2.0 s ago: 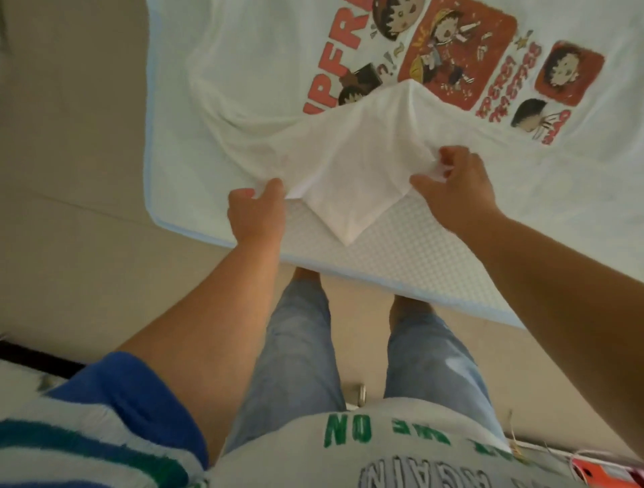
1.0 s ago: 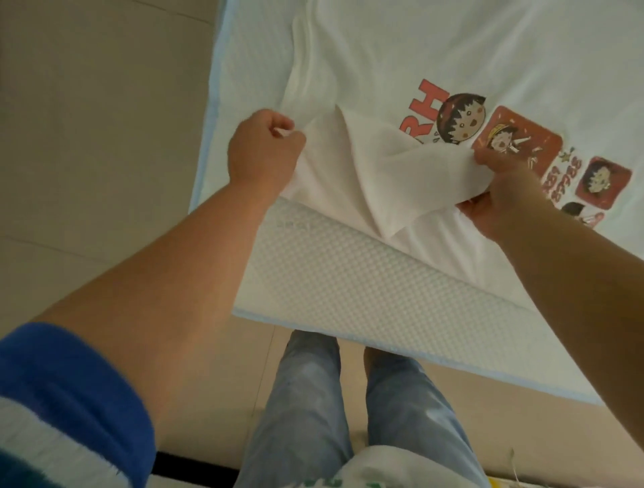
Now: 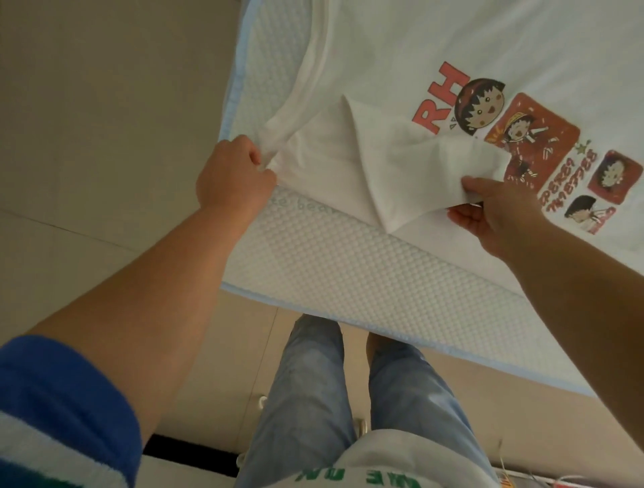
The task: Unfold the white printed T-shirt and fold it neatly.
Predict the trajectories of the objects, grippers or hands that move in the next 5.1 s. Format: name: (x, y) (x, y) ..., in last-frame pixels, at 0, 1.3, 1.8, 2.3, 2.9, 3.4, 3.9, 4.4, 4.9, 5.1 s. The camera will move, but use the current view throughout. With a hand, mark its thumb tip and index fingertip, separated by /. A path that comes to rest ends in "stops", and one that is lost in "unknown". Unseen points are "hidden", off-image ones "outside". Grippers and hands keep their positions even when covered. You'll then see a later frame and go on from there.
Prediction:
white T-shirt with red print: (493, 141) (534, 138) (539, 114) (518, 118) (512, 141) (525, 151) (498, 159) (534, 171) (528, 185) (524, 184)
left hand: (267, 170)/(260, 163) (360, 97)/(349, 114) (399, 112)/(401, 124) (436, 88)/(428, 97) outside/(434, 57) outside/(469, 6) (386, 183)/(387, 186) (460, 153)/(446, 148) (585, 137)/(567, 119) (581, 128)/(565, 123)
right hand: (458, 179)/(465, 174) (487, 175)/(489, 186) (473, 172)/(471, 179) outside (478, 152)/(485, 138) (506, 116)/(504, 104) (472, 201)/(469, 186) (597, 204)/(599, 183) outside outside

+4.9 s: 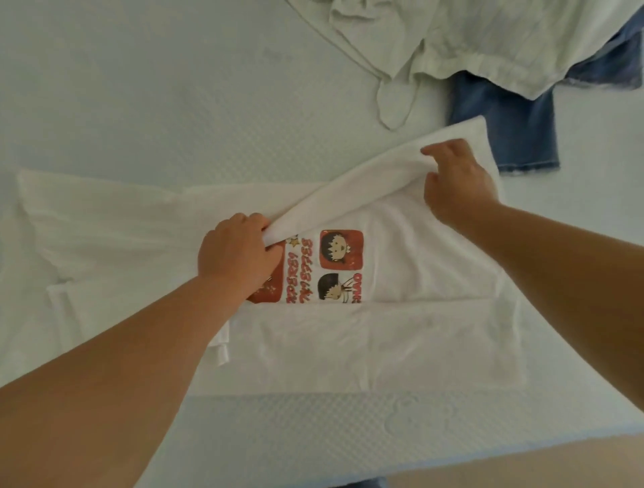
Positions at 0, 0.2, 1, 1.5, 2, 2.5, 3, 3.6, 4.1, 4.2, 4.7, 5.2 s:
white T-shirt with red print: (282, 282) (279, 282) (283, 290) (287, 296) (290, 292) (295, 297) (296, 294) (299, 290) (281, 289) (281, 289) (242, 284) (243, 289)
left hand: (281, 234)/(266, 224) (275, 228)/(267, 227) (265, 278)/(273, 275) (273, 291)/(282, 289) (277, 283)/(282, 285) (282, 296)/(282, 294) (341, 260)/(339, 222) (349, 264)/(330, 211) (203, 298)/(196, 275) (130, 321)/(107, 307) (86, 313)/(79, 332) (81, 361)/(88, 375)
right hand: (436, 170)/(425, 141) (445, 153)/(422, 121) (513, 285)/(511, 267) (506, 211)/(501, 222) (496, 256)/(517, 271) (499, 286)/(506, 287) (497, 202)/(508, 200) (460, 255)/(485, 219) (335, 302)/(351, 261) (262, 323)/(276, 289) (199, 304)/(213, 312) (202, 329)/(229, 313)

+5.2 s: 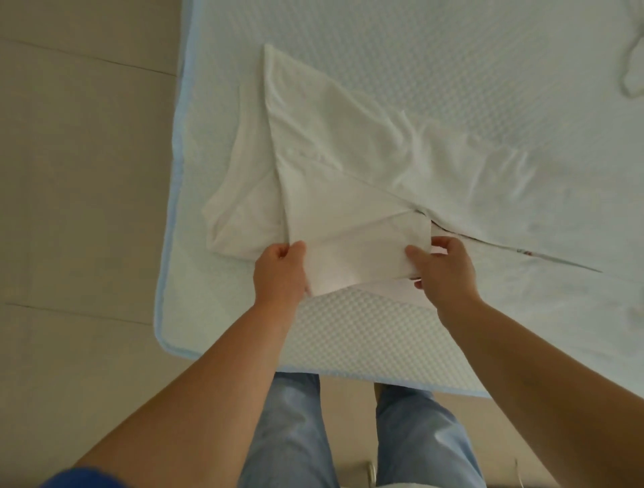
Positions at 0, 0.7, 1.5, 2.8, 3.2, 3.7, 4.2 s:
white T-shirt with red print: (423, 216) (426, 216) (408, 212) (419, 199) (404, 188) (414, 191) (411, 188)
left hand: (301, 238)/(304, 251) (309, 189)/(313, 197) (290, 74)/(267, 83) (238, 200)/(225, 181) (220, 224)/(208, 227) (226, 233)/(218, 250) (220, 227)/(212, 251)
right hand: (408, 241)/(424, 234) (422, 252)/(402, 212) (403, 111)/(403, 88) (318, 173)/(322, 116) (300, 229)/(305, 171) (285, 225)/(281, 169) (277, 189)/(268, 180)

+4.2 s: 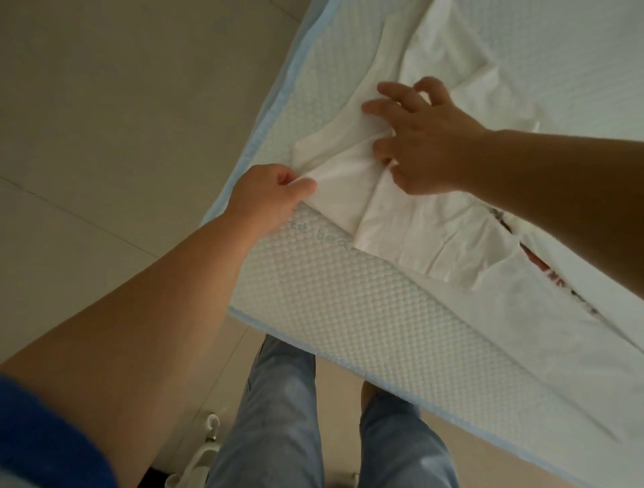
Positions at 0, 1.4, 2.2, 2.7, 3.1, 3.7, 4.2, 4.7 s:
white T-shirt with red print: (493, 211) (486, 219) (485, 229) (486, 232) (471, 234) (471, 234) (471, 234) (491, 240)
left hand: (312, 179)/(295, 200) (401, 153)/(410, 153) (398, 142)/(384, 153) (398, 131)/(385, 141) (488, 163)/(491, 140) (516, 251)/(540, 201) (567, 328)/(568, 289) (581, 316)/(582, 288)
right hand: (390, 161)/(377, 147) (418, 148)/(413, 125) (496, 219)/(531, 184) (537, 201)/(545, 212) (529, 191)/(554, 157) (579, 289)/(610, 269) outside outside

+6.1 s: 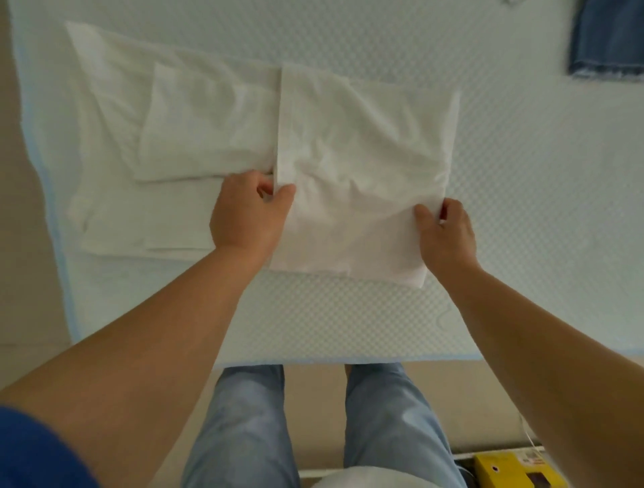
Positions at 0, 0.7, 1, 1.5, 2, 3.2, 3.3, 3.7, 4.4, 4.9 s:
white T-shirt with red print: (277, 166) (272, 169) (270, 171) (270, 160) (270, 160) (274, 167) (275, 170) (245, 176) (128, 141) (129, 145)
left hand: (292, 184)/(273, 193) (289, 218)/(277, 223) (293, 210)/(284, 187) (335, 190)/(315, 136) (422, 174)/(436, 122) (286, 218)/(275, 165) (290, 241)/(283, 184) (244, 241)/(254, 198) (42, 192)/(66, 208) (84, 214)/(77, 213)
right hand: (419, 203)/(430, 202) (416, 212)/(422, 225) (419, 220)/(445, 189) (392, 236)/(436, 197) (406, 286)/(423, 262) (409, 210)/(418, 215) (409, 212)/(416, 216) (373, 191)/(382, 170) (27, 210)/(53, 176) (155, 269)/(134, 200)

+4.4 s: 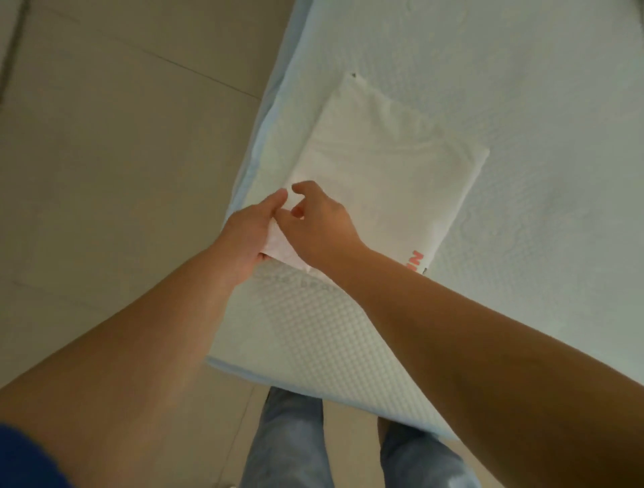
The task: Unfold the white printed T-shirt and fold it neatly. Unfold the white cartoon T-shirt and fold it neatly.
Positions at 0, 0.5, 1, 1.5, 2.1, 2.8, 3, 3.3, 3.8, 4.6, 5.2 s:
white T-shirt with red print: (377, 181) (378, 185) (391, 183) (495, 221) (434, 232) (488, 158) (494, 44) (443, 44) stops
crumpled white T-shirt with colorful cartoon: hidden hidden hidden outside outside outside outside outside outside outside (642, 62)
left hand: (286, 193)/(294, 211) (298, 220)/(272, 212) (317, 207)/(315, 202) (322, 162)/(323, 159) (361, 225)/(345, 222) (398, 100)/(403, 125) outside (340, 68)/(337, 73) (468, 132)/(461, 95) (530, 146)/(528, 101) (535, 155)/(526, 111)
right hand: (277, 206)/(293, 181) (326, 287)/(350, 225) (332, 270)/(355, 219) (626, 234)/(583, 196) (503, 234)/(500, 236) (565, 173)/(562, 175) (587, 63)/(579, 67) (484, 107)/(504, 103) (514, 193)/(520, 186) (639, 29)/outside outside/(640, 157)

